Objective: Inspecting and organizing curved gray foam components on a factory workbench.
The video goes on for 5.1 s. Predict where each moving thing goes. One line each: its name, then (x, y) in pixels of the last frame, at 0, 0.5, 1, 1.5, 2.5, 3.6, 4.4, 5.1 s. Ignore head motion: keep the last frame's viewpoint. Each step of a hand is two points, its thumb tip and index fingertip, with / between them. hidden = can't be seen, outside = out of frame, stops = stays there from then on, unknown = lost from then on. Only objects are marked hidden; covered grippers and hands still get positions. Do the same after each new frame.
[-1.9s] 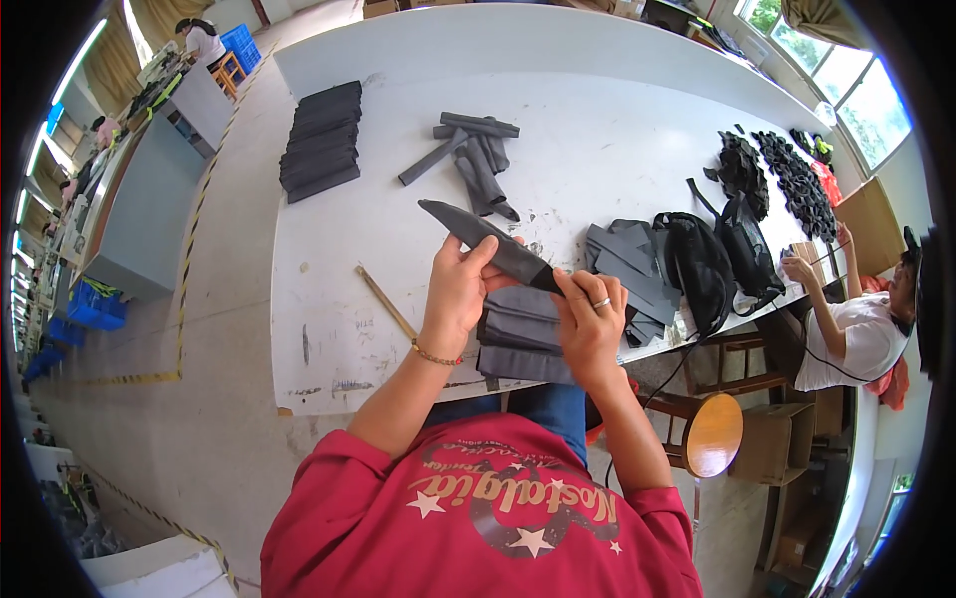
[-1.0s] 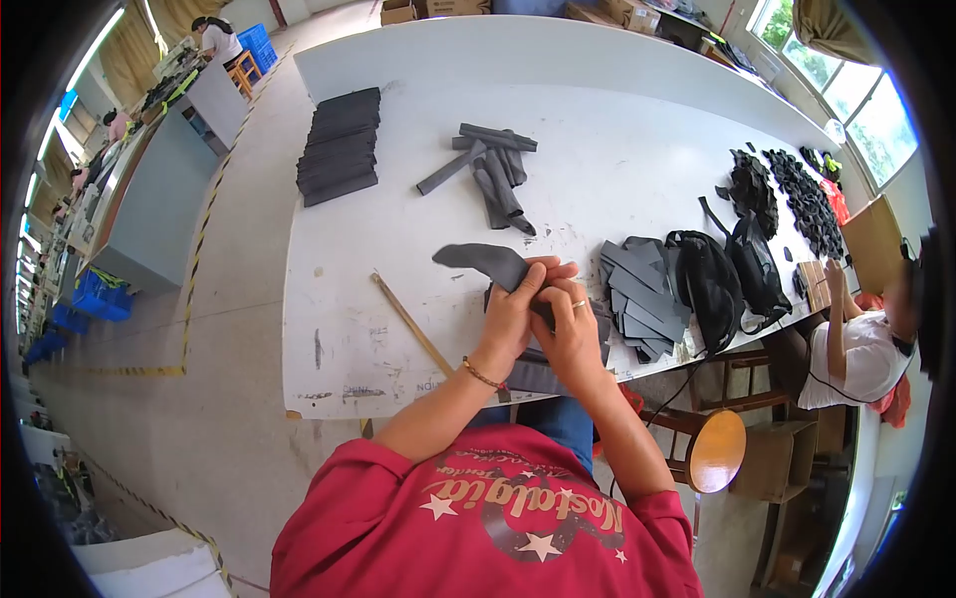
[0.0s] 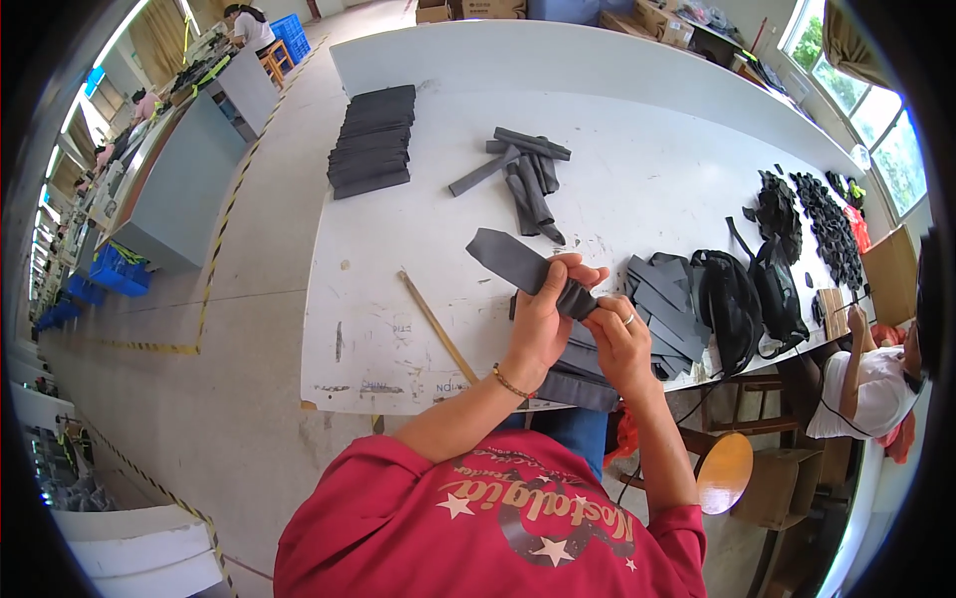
gray fabric sleeve: (526, 268) (518, 268) (543, 288) (575, 320) (566, 328) stops
gray fabric sleeve: (535, 191) (535, 191) (535, 191) (535, 191) (524, 211) (540, 248) stops
black foam insert strip: hidden hidden hidden hidden (658, 283) (613, 308) stops
left hand: (554, 264)/(576, 260) (543, 258)/(567, 250) (499, 249)/(512, 249) (514, 245)/(518, 243) (518, 206)/(520, 217) (544, 248)/(556, 248) stops
right hand: (588, 321)/(594, 316) (571, 307)/(577, 309) (596, 305)/(599, 305) (629, 328)/(626, 335) (664, 318)/(666, 316) (601, 308)/(604, 294) (610, 309)/(610, 293) (613, 312)/(611, 293)

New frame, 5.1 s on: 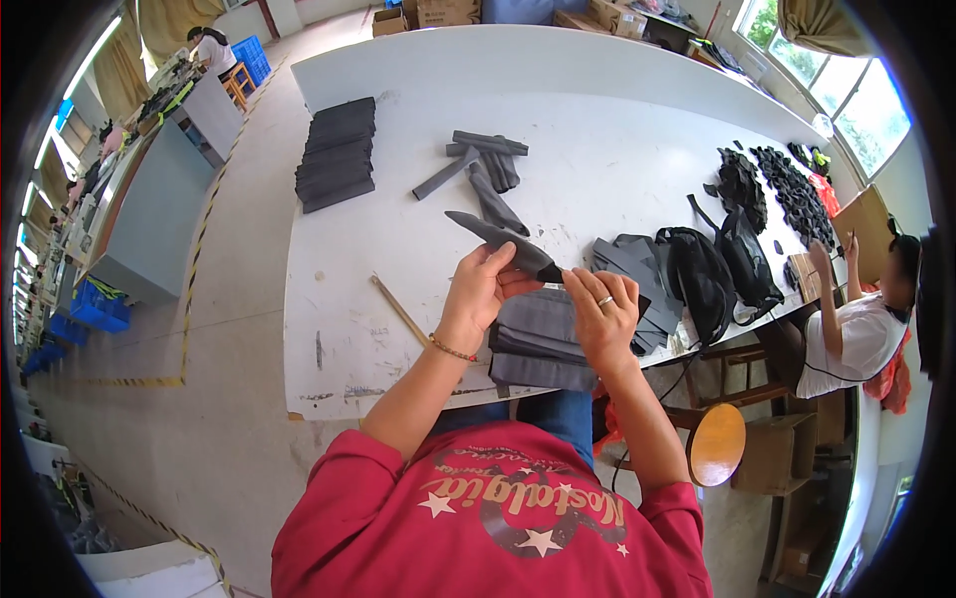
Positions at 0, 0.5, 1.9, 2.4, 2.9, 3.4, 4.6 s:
gray fabric sleeve: (502, 242) (470, 242) (480, 260) (486, 259) (485, 263) stops
black foam insert strip: (580, 284) (542, 300) (554, 282) hidden hidden hidden hidden
left hand: (510, 243)/(517, 244) (525, 248)/(539, 248) (506, 241)/(537, 239) (512, 251)/(537, 249) (514, 255)/(541, 253) (521, 258)/(547, 257) (524, 256)/(554, 253)
right hand: (578, 291)/(574, 273) (530, 301)/(544, 280) (554, 311)/(560, 296) (553, 305)/(555, 298) (553, 309)/(555, 306) (552, 305)/(554, 301) (552, 305)/(558, 315)

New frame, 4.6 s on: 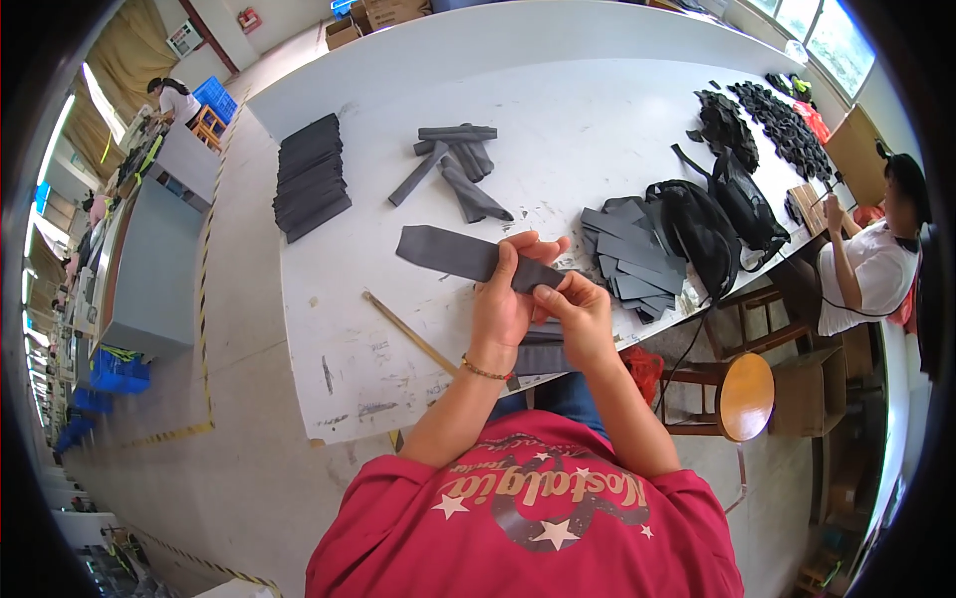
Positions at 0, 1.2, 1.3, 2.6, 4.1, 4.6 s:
gray fabric sleeve: (475, 259) (508, 275) (510, 277) (537, 309) stops
gray fabric sleeve: (472, 194) (472, 194) (472, 194) (483, 187) (460, 247) (482, 251)
black foam insert strip: hidden hidden hidden (621, 231) (557, 272) (573, 272)
left hand: (499, 245)/(531, 234) (464, 251)/(478, 248) (466, 251)/(479, 249) (470, 175)/(469, 177) (473, 240)/(476, 234) (490, 246)/(496, 233)
right hand: (540, 289)/(549, 297) (575, 277)/(576, 281) (576, 275)/(576, 279) (632, 268)/(633, 253) (559, 290)/(557, 261) (554, 282)/(545, 259)

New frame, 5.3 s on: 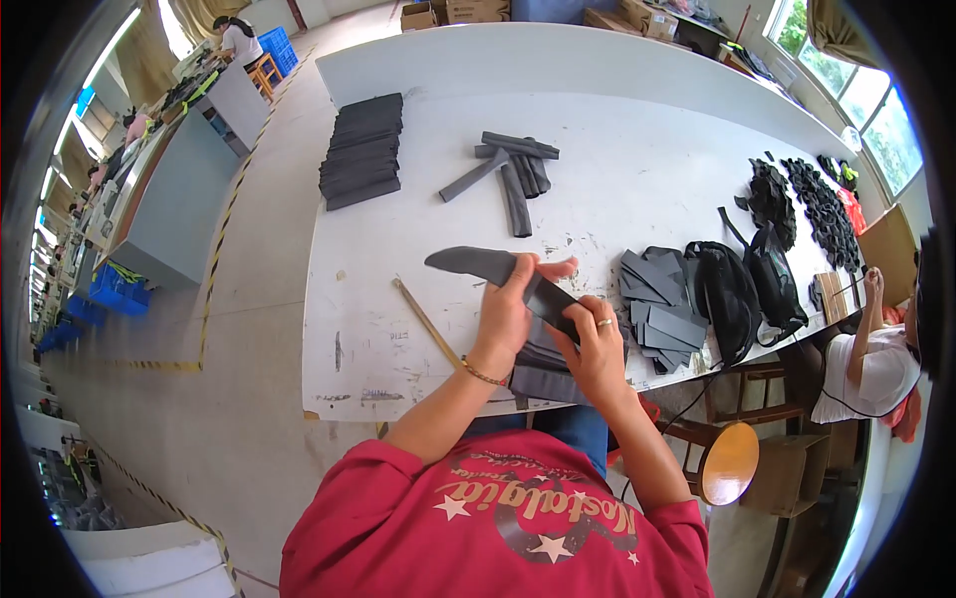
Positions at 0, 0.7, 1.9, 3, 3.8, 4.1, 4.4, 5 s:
gray fabric sleeve: (496, 268) (490, 258) (502, 261) (570, 317) (566, 338) stops
gray fabric sleeve: (515, 200) (515, 200) (515, 200) (515, 200) (497, 203) (506, 232) (521, 244) (518, 249)
black foam insert strip: hidden hidden hidden hidden (645, 270) (662, 258) (597, 301) (590, 296)
left hand: (523, 253)/(539, 259) (542, 263)/(554, 273) (531, 259)/(556, 255) (514, 279)/(519, 276) (494, 204)/(484, 204) (497, 224)/(507, 232) (523, 242)/(525, 240) (525, 242)/(534, 242)
right hand: (557, 323)/(567, 303) (550, 318)/(554, 306) (566, 315)/(571, 309) (623, 319)/(621, 322) (645, 292)/(647, 282) (670, 276)/(667, 261) (600, 326)/(614, 308) (601, 316)/(606, 294)

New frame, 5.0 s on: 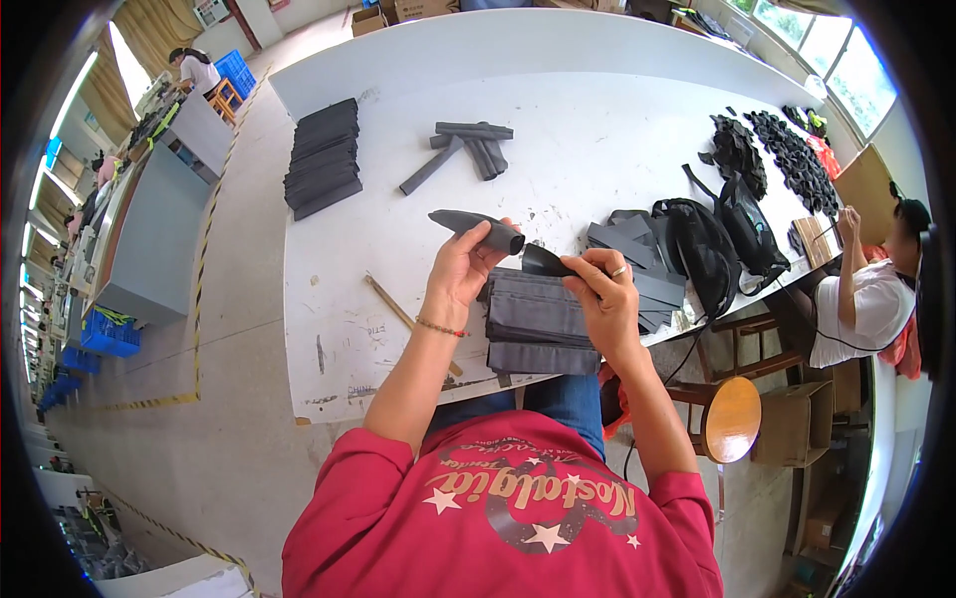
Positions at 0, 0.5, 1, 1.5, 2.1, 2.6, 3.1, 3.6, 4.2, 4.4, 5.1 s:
gray fabric sleeve: (478, 229) (490, 238) (494, 238) (467, 252) (454, 242) (471, 249) (459, 240) (472, 259) (479, 261) (483, 268) (477, 261)
black foam insert strip: (554, 265) (567, 263) (562, 260) (550, 274) (536, 289) (539, 287) (542, 285) (545, 291) (549, 298) hidden hidden
left hand: (485, 222)/(494, 221) (503, 229)/(514, 230) (510, 231)/(519, 238) (523, 235)/(541, 242) (500, 232)/(521, 246) (486, 228)/(512, 227) (469, 217)/(490, 222) (502, 240)/(520, 257) (472, 217)/(479, 221) (486, 227)/(498, 239) (493, 233)/(508, 246)
right hand: (568, 283)/(569, 260) (578, 280)/(569, 259) (588, 281)/(576, 260) (531, 283)/(535, 261) (540, 299)/(541, 286) (547, 291)/(552, 286) (546, 307)/(551, 301) (541, 313)/(541, 309) (552, 316)/(559, 312) (550, 315)/(555, 310) (543, 302)/(548, 298)

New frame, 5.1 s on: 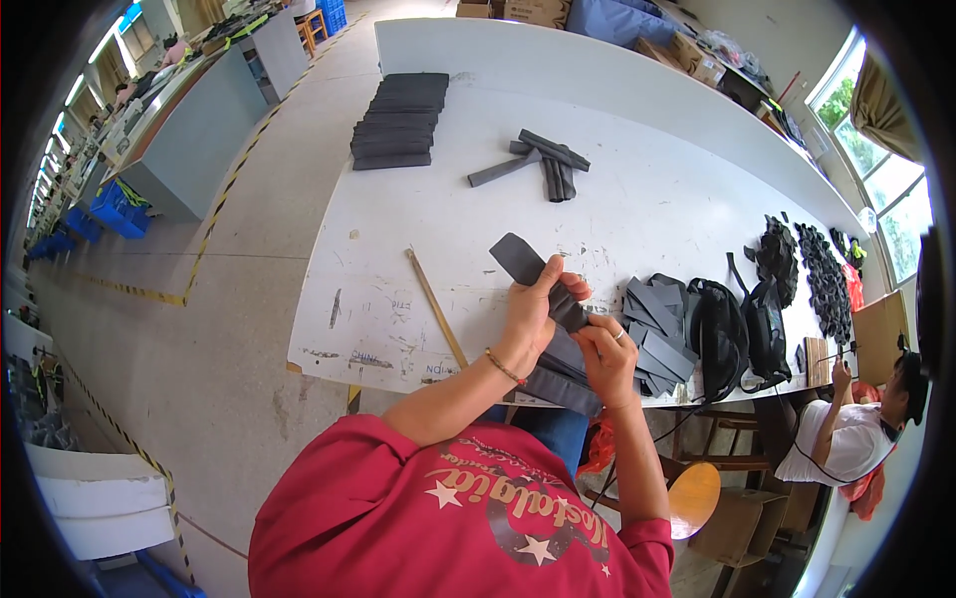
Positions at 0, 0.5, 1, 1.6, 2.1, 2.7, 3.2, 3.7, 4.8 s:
gray fabric sleeve: (538, 277) (549, 279) (552, 294) (531, 276) (536, 282) (552, 287) (555, 285) (553, 363) (525, 395)
left hand: (557, 256)/(564, 273) (523, 246)/(540, 247) (525, 248)/(539, 249) (549, 259)/(567, 256) (555, 263)/(577, 258) (549, 280)/(554, 279) (554, 284)/(559, 285) (516, 332)/(513, 329) (488, 177)/(480, 172)
right hand: (577, 336)/(584, 333) (587, 323)/(598, 316) (612, 316)/(606, 321) (566, 322)/(568, 329) (585, 322)/(581, 329) (589, 337)/(600, 324) (595, 330)/(589, 326) (602, 390)/(604, 385) (647, 328)/(647, 323)

